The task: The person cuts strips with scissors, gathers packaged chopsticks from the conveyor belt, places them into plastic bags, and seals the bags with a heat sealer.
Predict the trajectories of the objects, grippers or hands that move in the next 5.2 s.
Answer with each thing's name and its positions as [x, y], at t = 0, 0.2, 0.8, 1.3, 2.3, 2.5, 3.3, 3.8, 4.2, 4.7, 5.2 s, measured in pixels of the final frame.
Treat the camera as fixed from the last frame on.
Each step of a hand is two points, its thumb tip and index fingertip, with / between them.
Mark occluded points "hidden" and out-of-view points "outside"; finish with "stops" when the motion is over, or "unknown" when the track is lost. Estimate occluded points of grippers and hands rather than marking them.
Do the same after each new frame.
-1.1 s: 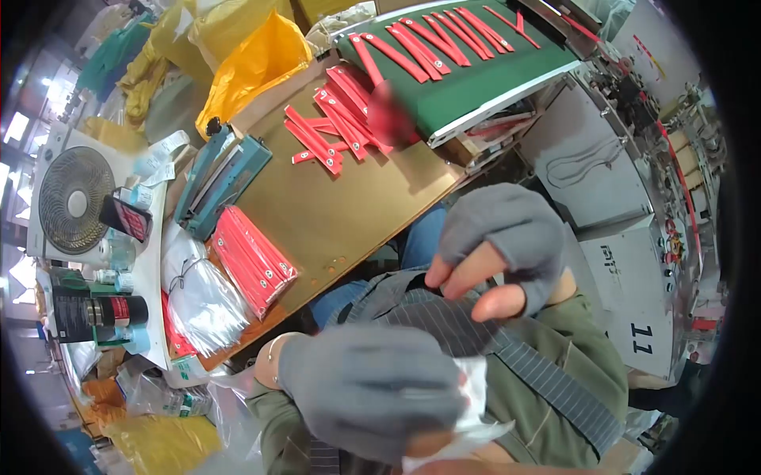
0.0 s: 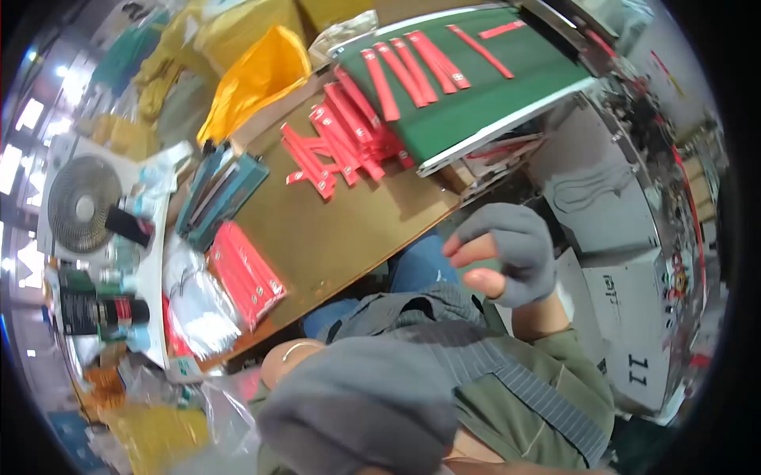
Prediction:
white tissue: [417, 432] [429, 420] [361, 464] outside hidden hidden hidden hidden hidden hidden hidden
bundle of red packaged chopsticks: [345, 137] [345, 137] [345, 137] [345, 137] [345, 137] [345, 137] [309, 176] [286, 197] [317, 299] [318, 317] [351, 306]
left hand: outside/[423, 458] [437, 456]/[446, 455] [335, 453]/[328, 465] outside [273, 207]/[275, 209] [287, 162]/[290, 163] [291, 157]/[303, 163] [304, 229]/[276, 187] [284, 288]/[299, 269] [185, 328]/[186, 321] [234, 226]/[246, 233]
right hand: [463, 276]/[468, 261] [459, 274]/[465, 260] [417, 276]/[421, 263] [388, 287]/[393, 270] [349, 46]/[378, 32] [344, 85]/[348, 66] [295, 151]/[297, 159] [270, 225]/[265, 153] [243, 266]/[242, 265] [251, 275]/[246, 275] [296, 242]/[283, 243]

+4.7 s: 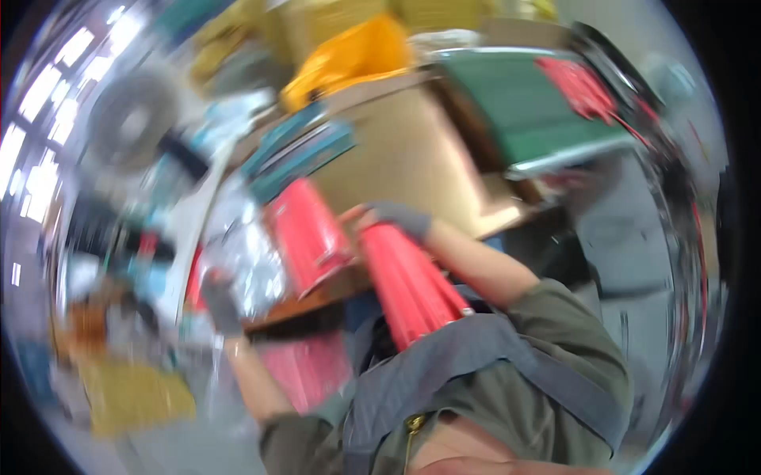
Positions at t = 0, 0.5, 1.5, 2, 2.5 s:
bundle of red packaged chopsticks: [410, 285] [446, 277] [420, 139] [377, 161] [392, 158]
clear plastic bag: hidden [373, 205] [422, 135] [381, 151] [393, 152]
left hand: [227, 278]/[228, 271] [353, 170]/[358, 183] [365, 128]/[364, 142] [349, 107]/[353, 107] [348, 130]/[352, 129]
right hand: [360, 224]/[344, 227] [423, 199]/[406, 199] [455, 89]/[452, 87] [433, 108]/[430, 112] [435, 98]/[439, 75]

